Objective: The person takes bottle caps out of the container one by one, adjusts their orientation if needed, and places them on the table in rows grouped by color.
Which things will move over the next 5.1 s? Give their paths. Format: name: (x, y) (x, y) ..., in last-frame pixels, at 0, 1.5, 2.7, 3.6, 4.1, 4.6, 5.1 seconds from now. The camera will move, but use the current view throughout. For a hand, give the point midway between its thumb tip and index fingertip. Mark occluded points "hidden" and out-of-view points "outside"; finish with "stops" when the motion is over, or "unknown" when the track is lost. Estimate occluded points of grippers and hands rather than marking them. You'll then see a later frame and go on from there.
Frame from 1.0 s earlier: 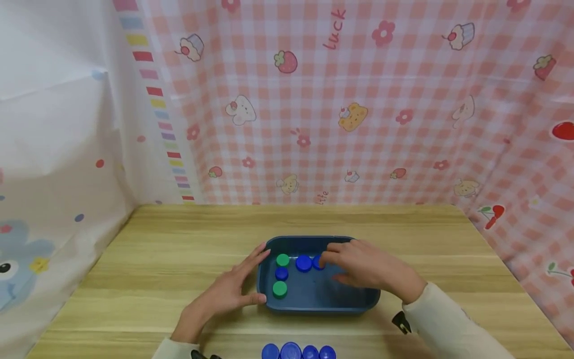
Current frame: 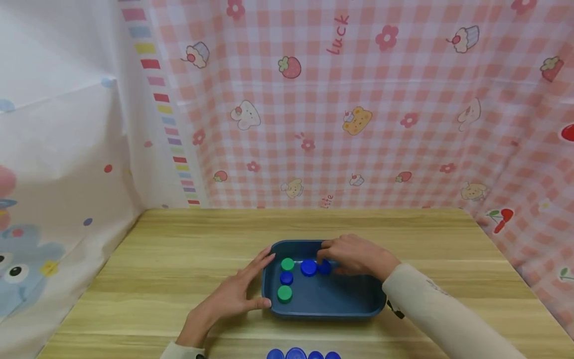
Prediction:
small blue bottle cap: (326, 267) (330, 269) (338, 278) (353, 327) (354, 346) (354, 358) outside
right hand: (323, 266) (325, 270) (332, 281) (346, 324) (342, 345) outside (338, 358)

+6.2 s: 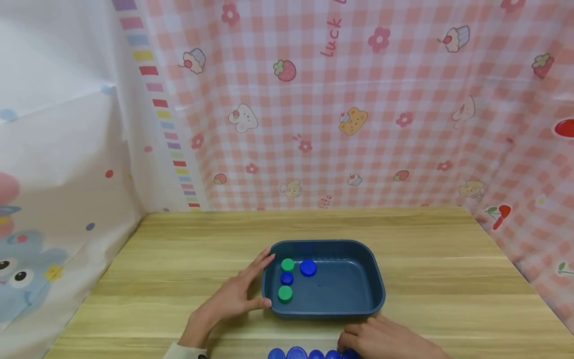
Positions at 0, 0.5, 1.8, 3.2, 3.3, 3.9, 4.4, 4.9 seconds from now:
right hand: (337, 355) (339, 345) (327, 280) (309, 266) (309, 266) (307, 267) stops

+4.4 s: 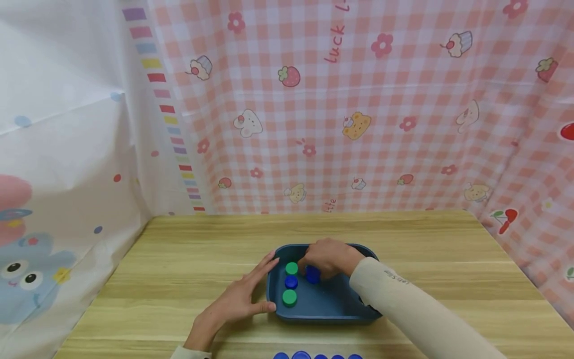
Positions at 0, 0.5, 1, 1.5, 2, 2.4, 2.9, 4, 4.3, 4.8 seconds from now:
large blue bottle cap: (313, 274) (314, 276) (313, 275) (319, 271) (330, 274) (342, 278) (357, 289) (380, 338) (382, 350) (379, 355)
right hand: (310, 273) (310, 275) (310, 274) (316, 271) (325, 276) (336, 278) (349, 288) (368, 336) (368, 350) (365, 356)

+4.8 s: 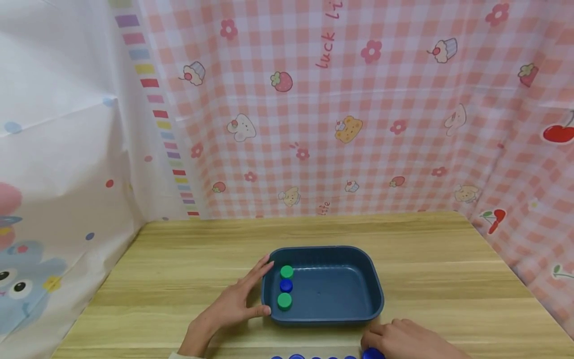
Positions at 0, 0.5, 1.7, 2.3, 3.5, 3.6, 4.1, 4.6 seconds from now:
right hand: (359, 356) (358, 358) (360, 344) (328, 307) (288, 297) stops

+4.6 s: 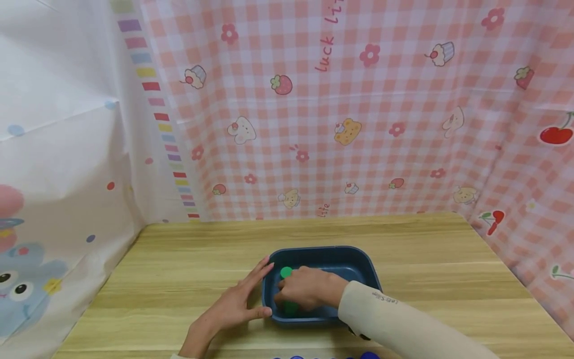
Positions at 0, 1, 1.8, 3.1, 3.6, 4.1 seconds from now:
green bottle cap: (291, 307) (296, 296) (319, 301) hidden hidden hidden
right hand: (287, 302) (292, 294) (313, 302) unknown

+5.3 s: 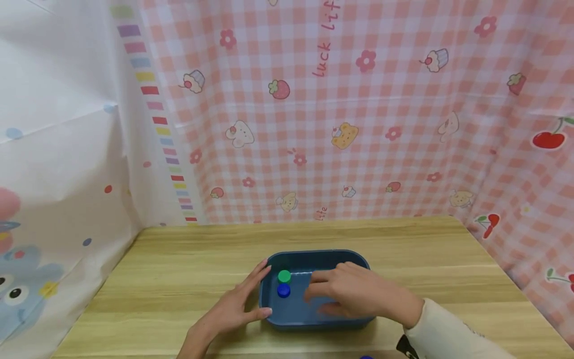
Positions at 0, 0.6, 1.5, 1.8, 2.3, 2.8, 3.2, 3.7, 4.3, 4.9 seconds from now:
small blue bottle cap: (283, 290) (283, 290) (284, 290) (285, 291) (286, 293) (287, 293) (288, 294) (292, 287) (317, 283) (347, 296)
right hand: (310, 304) (294, 290) (284, 288) (284, 289) (283, 291) (284, 292) (286, 293) (289, 287) (313, 282) (342, 298)

